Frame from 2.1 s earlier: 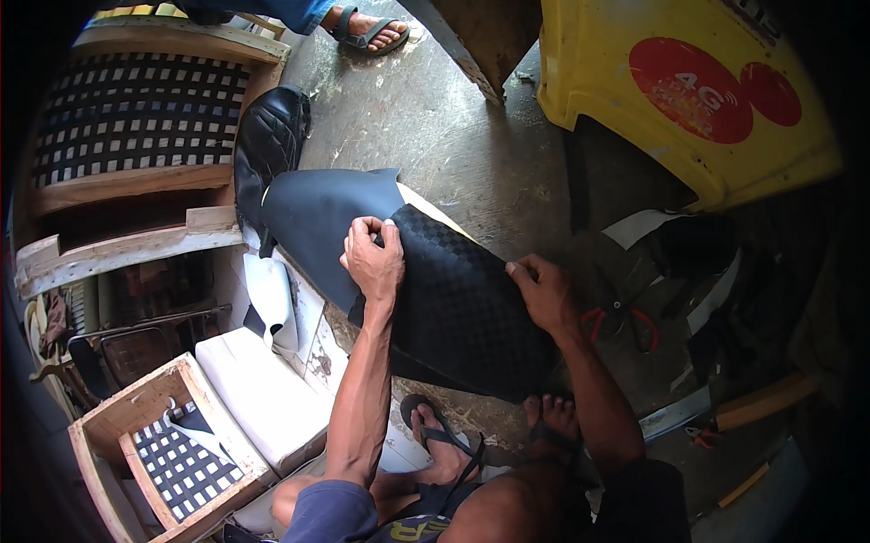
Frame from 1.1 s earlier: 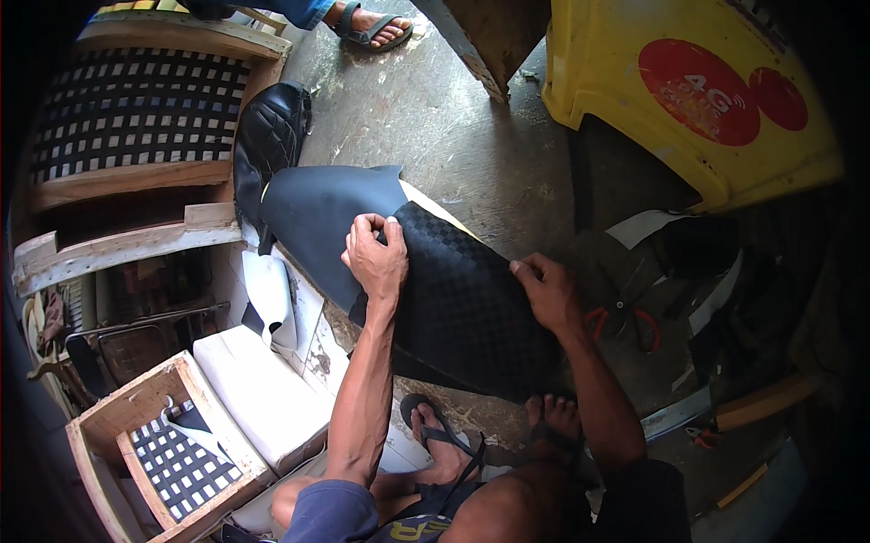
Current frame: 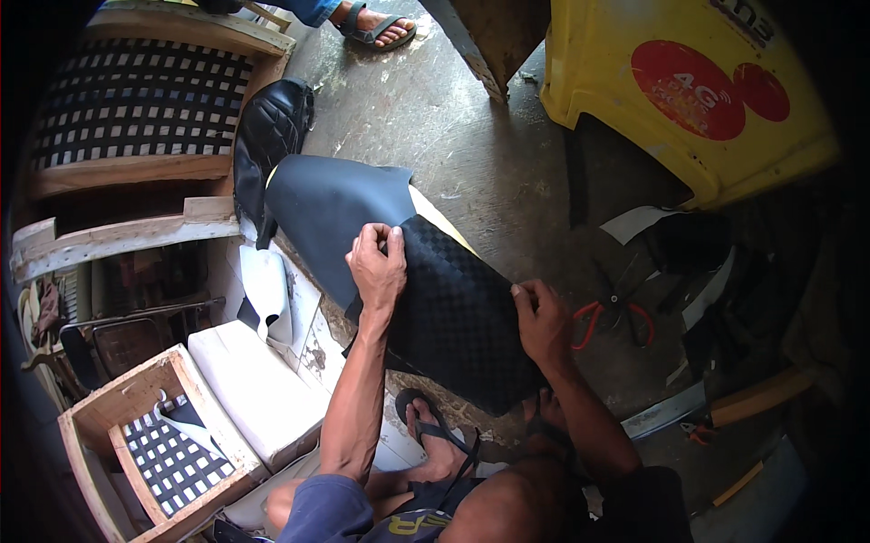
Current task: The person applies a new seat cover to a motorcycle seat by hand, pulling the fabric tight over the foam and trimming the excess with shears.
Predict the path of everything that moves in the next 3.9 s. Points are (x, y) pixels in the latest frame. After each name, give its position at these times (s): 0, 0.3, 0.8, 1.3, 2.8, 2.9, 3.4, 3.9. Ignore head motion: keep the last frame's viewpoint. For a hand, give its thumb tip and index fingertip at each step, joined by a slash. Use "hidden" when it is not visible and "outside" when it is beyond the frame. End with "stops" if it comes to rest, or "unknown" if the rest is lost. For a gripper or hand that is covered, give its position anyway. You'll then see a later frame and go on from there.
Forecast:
black checkered vinyl sheet: (455, 315) (456, 363) (540, 440) (556, 353) (445, 330) (449, 326) (501, 277) (502, 262)
plain dark vinyl sheet: (330, 214) (330, 214) (330, 214) (330, 214) (330, 214) (330, 214) (324, 249) (315, 333)
yellow foam motorcycle seat: (411, 258) (411, 258) (411, 258) (411, 258) (411, 258) (411, 258) (419, 236) (412, 287)
left hand: (397, 232)/(389, 236) (480, 380)/(476, 366) (406, 458)/(413, 452) (394, 392)/(392, 385) (420, 331)/(375, 319) (432, 334)/(386, 313) (392, 204)/(378, 171) (347, 291)/(326, 274)
right hand: (515, 293)/(523, 284) (485, 365)/(476, 314) (645, 478)/(644, 462) (591, 256)/(580, 245) (498, 332)/(504, 285) (518, 313)/(525, 265) (518, 295)/(523, 251) (529, 281)/(524, 244)

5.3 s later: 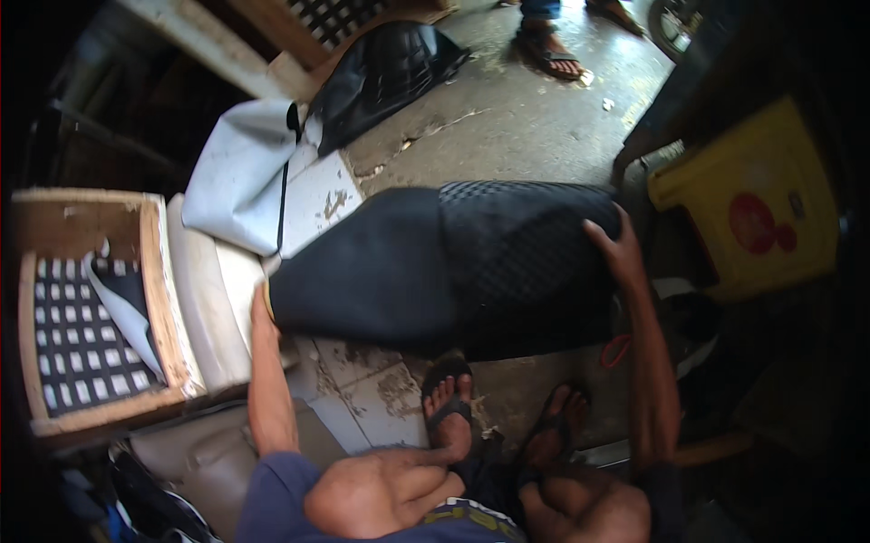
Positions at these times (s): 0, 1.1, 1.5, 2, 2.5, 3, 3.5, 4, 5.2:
black checkered vinyl sheet: (527, 258) (579, 248) (613, 246) (624, 230) (654, 232) (603, 209) (549, 234) (536, 236) (530, 232)
plain dark vinyl sheet: (364, 269) (510, 351) stops
yellow foam motorcycle seat: (449, 265) (531, 301) (559, 310) stops
left hand: (263, 278)/(285, 275) (487, 322)/(480, 318) (556, 304)/(581, 299) (540, 240)/(589, 256) (590, 167)/(599, 184) (487, 109)/(495, 114) (445, 165)/(441, 169) (432, 179)/(430, 185) (413, 164)/(413, 168)
right hand: (592, 223)/(616, 203) (648, 221)/(630, 209) (689, 215)/(664, 203) (714, 213)/(694, 191) (728, 235)/(709, 211) (646, 254)/(638, 236) (525, 304)/(524, 305) (518, 312)/(519, 315) (496, 321)/(498, 325)

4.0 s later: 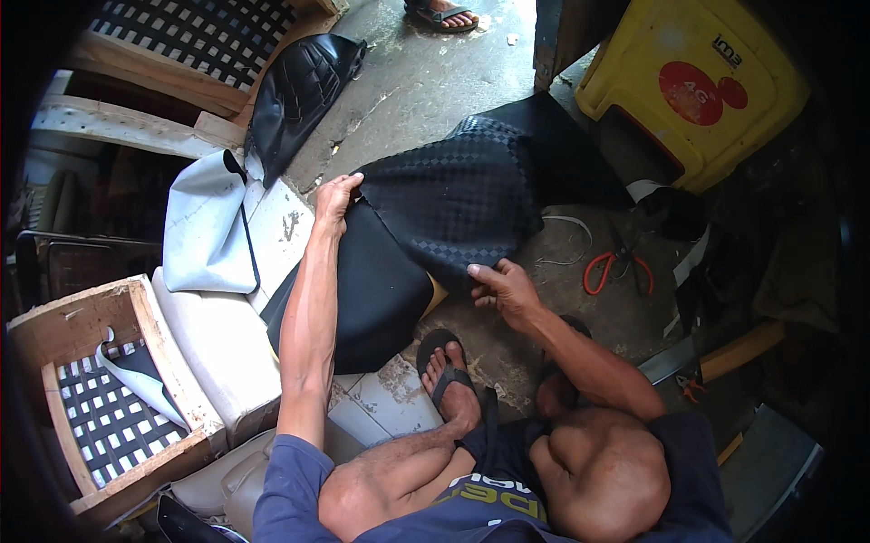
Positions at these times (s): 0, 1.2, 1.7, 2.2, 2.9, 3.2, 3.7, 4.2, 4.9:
black checkered vinyl sheet: (469, 190) (459, 188) (457, 194) (451, 204) (393, 238) (437, 274) (441, 268) (405, 241) (420, 245)
left hand: (359, 175)/(359, 182) (337, 169)/(339, 173) (343, 190)/(343, 191) (318, 193)/(322, 193) (291, 382)/(279, 333) (425, 445)/(433, 421) (450, 457)/(461, 441) (306, 257)/(298, 253) (312, 235)/(305, 232)
right hand: (470, 267)/(477, 270) (448, 283)/(456, 286) (442, 293)/(450, 300) (440, 309)/(447, 314) (507, 189)/(482, 186) (567, 260)/(562, 259) (584, 291)/(594, 289) (497, 216)/(523, 201) (491, 187)/(502, 184)

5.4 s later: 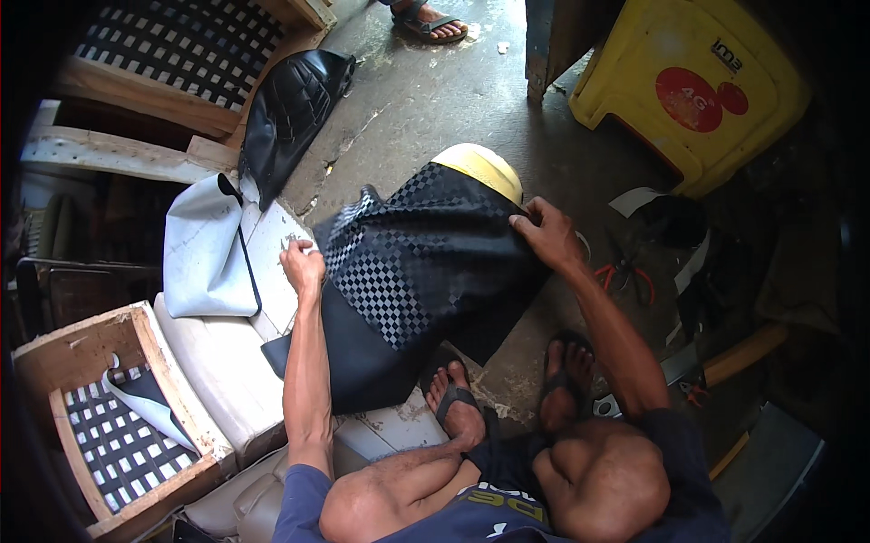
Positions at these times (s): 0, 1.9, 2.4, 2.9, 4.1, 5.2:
black checkered vinyl sheet: (428, 258) (442, 236) (448, 166) (440, 166) (443, 178) (439, 163)
yellow foam motorcycle seat: (412, 274) (408, 272) (435, 245) (428, 242) stops
left hand: (311, 247)/(310, 241) (323, 240)/(342, 258) (353, 223)/(368, 233) (315, 227)/(323, 228) (327, 240)/(328, 243) (440, 222)/(416, 186)
right hand: (517, 218)/(529, 218) (448, 339)/(457, 323) (502, 235)/(501, 259) (506, 218)/(506, 222) (531, 254)/(531, 244) (418, 185)/(425, 157)

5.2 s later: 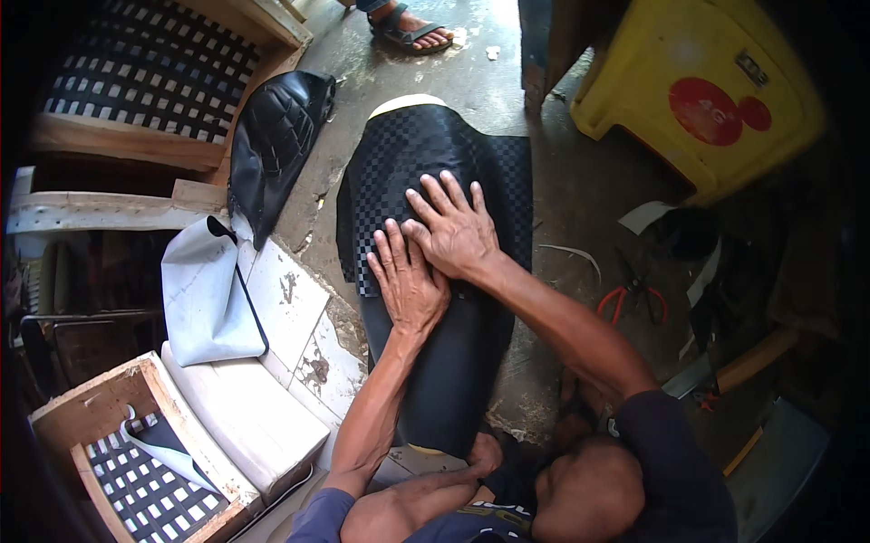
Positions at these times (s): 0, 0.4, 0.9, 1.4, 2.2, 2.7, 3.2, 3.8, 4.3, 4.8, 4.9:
right hand: (413, 226)/(417, 192) (386, 144)/(391, 114) (419, 108)/(426, 101) (416, 105)/(425, 103) (417, 121)/(426, 97) (471, 193)/(479, 171) (497, 233)/(504, 211) (436, 249)/(440, 212) (400, 160)/(405, 125) (367, 157)/(369, 129) (363, 139)/(367, 114)

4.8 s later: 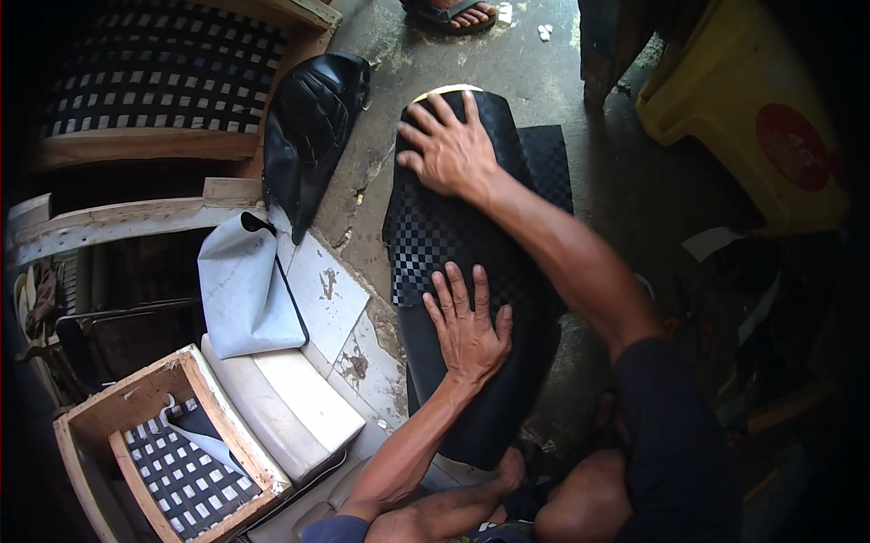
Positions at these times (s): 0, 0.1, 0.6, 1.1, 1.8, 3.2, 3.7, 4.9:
black checkered vinyl sheet: (465, 210) (469, 209) (477, 204) (474, 208) (452, 231) (452, 231) (452, 231) (434, 239)
plain dark vinyl sheet: (487, 390) (487, 390) (487, 390) (487, 390) (439, 395) (375, 384) (392, 446) (428, 437)
left hand: (506, 307)/(477, 266) (508, 307)/(479, 266) (498, 299)/(472, 260) (534, 307)/(535, 275) (495, 352)/(506, 326) (372, 427)/(376, 427) (313, 489)/(302, 486) (349, 287)/(352, 287)
right hand: (403, 155)/(405, 122) (399, 134)/(402, 103) (537, 291)/(542, 257) (616, 308)/(620, 289) (652, 321)/(658, 307) (400, 492)/(386, 484) (496, 469)/(496, 450) (438, 121)/(451, 114)

